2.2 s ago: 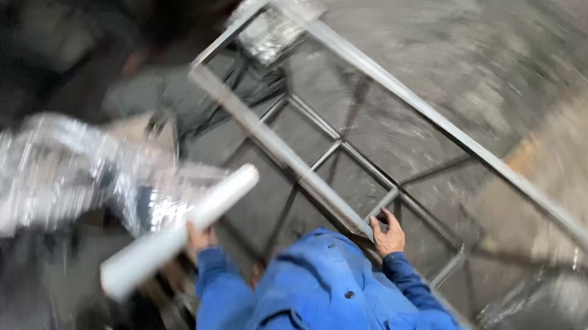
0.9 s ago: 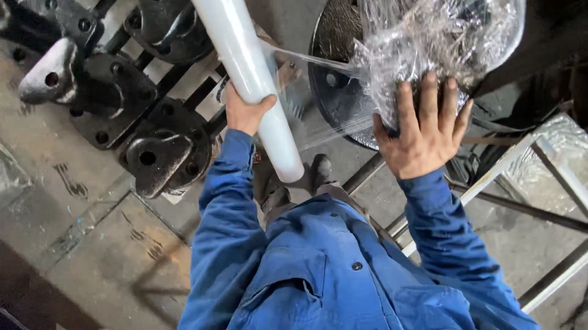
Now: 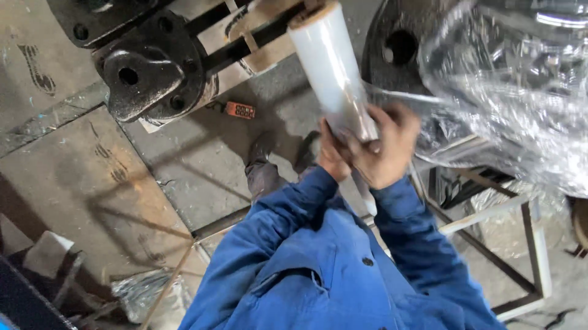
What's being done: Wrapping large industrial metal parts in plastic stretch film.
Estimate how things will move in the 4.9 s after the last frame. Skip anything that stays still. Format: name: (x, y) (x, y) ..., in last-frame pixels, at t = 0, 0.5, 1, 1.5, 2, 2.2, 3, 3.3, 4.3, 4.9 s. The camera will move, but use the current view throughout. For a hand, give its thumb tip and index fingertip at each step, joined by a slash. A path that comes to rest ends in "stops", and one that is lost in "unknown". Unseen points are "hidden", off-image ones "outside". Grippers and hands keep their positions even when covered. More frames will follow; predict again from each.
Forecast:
roll of clear stretch film: (338, 92) (357, 107) (369, 110) (405, 100) (425, 97) (433, 102) (428, 112) (428, 114) (447, 103) (468, 93)
left hand: (359, 146)/(342, 126) (355, 142)/(337, 113) (295, 66)/(289, 49) (291, 49)/(290, 42) (312, 47)/(309, 46) (293, 44)/(306, 53) (300, 49)/(326, 52) (305, 47)/(334, 47) (335, 62)/(329, 57) (342, 55)/(334, 49)
right hand: (342, 139)/(366, 111) (358, 166)/(393, 102) (386, 150)/(393, 103) (392, 116)/(401, 86) (340, 100)/(363, 57) (314, 82)/(331, 25) (328, 79)/(331, 38) (325, 69)/(332, 37) (349, 26)/(354, 12) (358, 19)/(367, 6)

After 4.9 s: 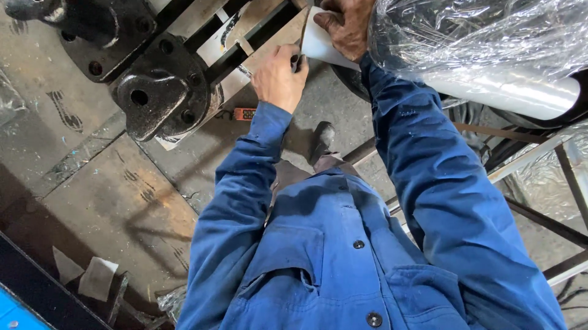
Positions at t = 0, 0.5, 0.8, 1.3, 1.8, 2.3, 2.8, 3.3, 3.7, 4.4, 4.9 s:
roll of clear stretch film: (441, 72) (446, 64) (448, 62) (449, 67) (456, 72) (458, 79) (458, 81) (455, 73) (458, 68) (452, 74) (443, 77)
left hand: (305, 58)/(297, 54) (311, 54)/(299, 45) (308, 58)/(301, 49) (319, 60)/(310, 51) (321, 51)/(317, 45) (319, 52)/(318, 46) (323, 50)/(322, 42) (323, 50)/(320, 44) (315, 54)/(312, 48) (312, 51)/(305, 39) (318, 72)/(312, 63)
right hand: (317, 19)/(323, 4) (314, 16)/outside (315, 14)/outside (316, 15)/outside (324, 8)/outside (332, 9)/outside (329, 10)/outside (327, 9)/outside (329, 11)/outside (316, 45)/(319, 23) outside

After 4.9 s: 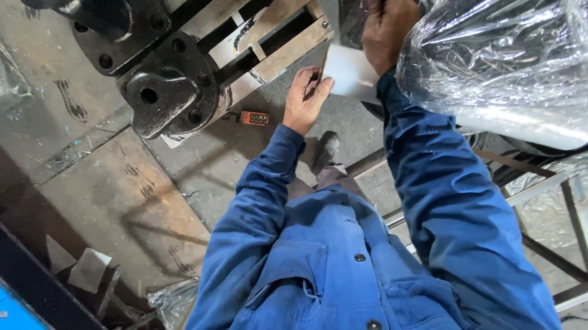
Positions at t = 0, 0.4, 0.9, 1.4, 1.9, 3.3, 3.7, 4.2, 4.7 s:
roll of clear stretch film: (455, 99) (446, 107) (435, 120) (418, 121) (409, 127) (361, 132) (335, 122) (293, 97) (289, 71)
large black metal bollard partly wrapped in film: (492, 55) (492, 55) (492, 55) (492, 55) (492, 55) (492, 55) (492, 55) (490, 102) (494, 91)
left hand: (330, 84)/(325, 74) (324, 98)/(317, 87) (319, 105)/(315, 90) (302, 107)/(296, 95) (294, 118)/(290, 102) (318, 107)/(332, 93) (334, 116)/(315, 98) (287, 108)/(290, 80) (268, 59)/(280, 48)

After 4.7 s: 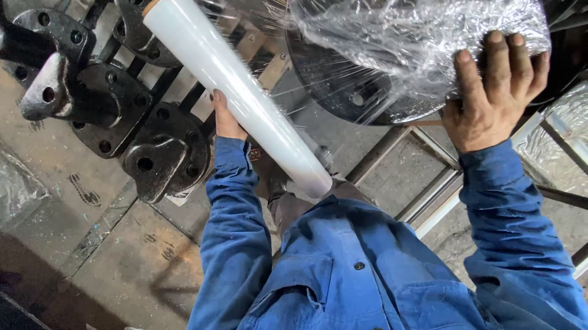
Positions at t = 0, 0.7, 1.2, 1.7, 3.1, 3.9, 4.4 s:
roll of clear stretch film: (239, 96) (261, 97) (283, 100) (255, 89) (285, 65) (272, 78) (248, 83)
large black metal bollard partly wrapped in film: (413, 50) (438, 39) (420, 49) (408, 51) (392, 43) (406, 36) (419, 58)
left hand: (214, 92)/(226, 80) (230, 95)/(249, 75) (266, 92)/(268, 84) (253, 83)/(245, 72) (304, 73)/(257, 38) (272, 104)/(267, 100) (247, 119)/(255, 111)
right hand: (466, 92)/(461, 54) (495, 105)/(545, 77) (358, 149)/(350, 153) (382, 119)/(381, 113) (304, 142)/(306, 140) (321, 84)/(330, 45) (338, 105)/(340, 74)

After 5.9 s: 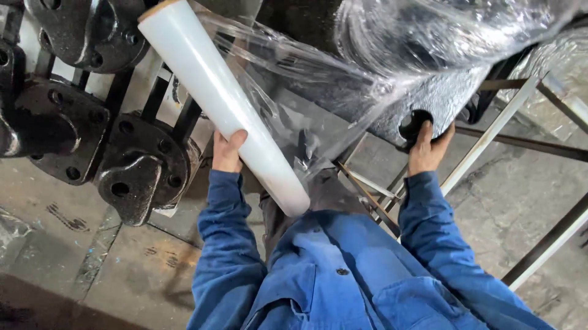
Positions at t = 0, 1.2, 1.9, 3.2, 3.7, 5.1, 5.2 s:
roll of clear stretch film: (228, 110) (245, 123) (263, 154) (310, 129) (304, 134) (249, 140) (252, 139)
large black metal bollard partly wrapped in film: (418, 55) (336, 13) (344, 9) (365, 57) stops
left hand: (242, 135)/(232, 117) (232, 127)/(237, 113) (257, 148)/(244, 133) (294, 119)/(282, 110) (292, 121)/(284, 116) (216, 146)/(236, 122) (218, 145)/(236, 123)
right hand: (430, 125)/(450, 116) (327, 176)/(336, 157) (383, 118)/(375, 113) (386, 164)/(385, 160) (382, 164)/(381, 164) (359, 167)/(358, 157) (351, 168)/(346, 164)

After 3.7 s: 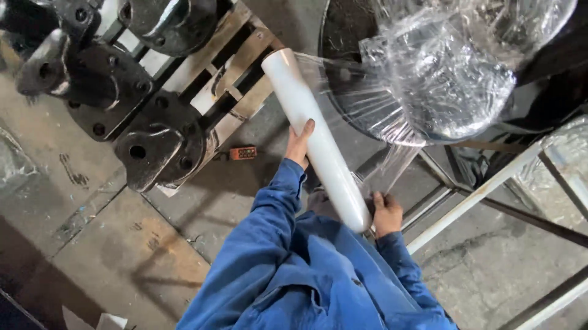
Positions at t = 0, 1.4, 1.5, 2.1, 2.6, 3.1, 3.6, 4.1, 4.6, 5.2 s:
roll of clear stretch film: (317, 142) (267, 130) (270, 129) (261, 134) (251, 111) (275, 102) (291, 99) (288, 102) (286, 113) (292, 122)
large black metal bollard partly wrapped in film: (432, 69) (432, 69) (432, 69) (432, 69) (407, 82) (433, 87) (434, 83) (424, 74) stops
left hand: (313, 125)/(306, 120) (238, 122)/(262, 109) (239, 123)/(262, 110) (249, 136)/(257, 121) (223, 94)/(248, 89) (248, 74)/(255, 69) (255, 74)/(277, 68) (291, 97)/(273, 80) (274, 97)/(273, 104) (285, 118)/(276, 108)
right hand: (378, 192)/(376, 193) (356, 189)/(358, 181) (349, 187)/(346, 182) (357, 176)/(357, 177) (423, 122)/(413, 113) (464, 132)/(450, 119) (443, 145)/(425, 138) (341, 163)/(342, 164) (317, 171)/(315, 163) (300, 165)/(306, 157)

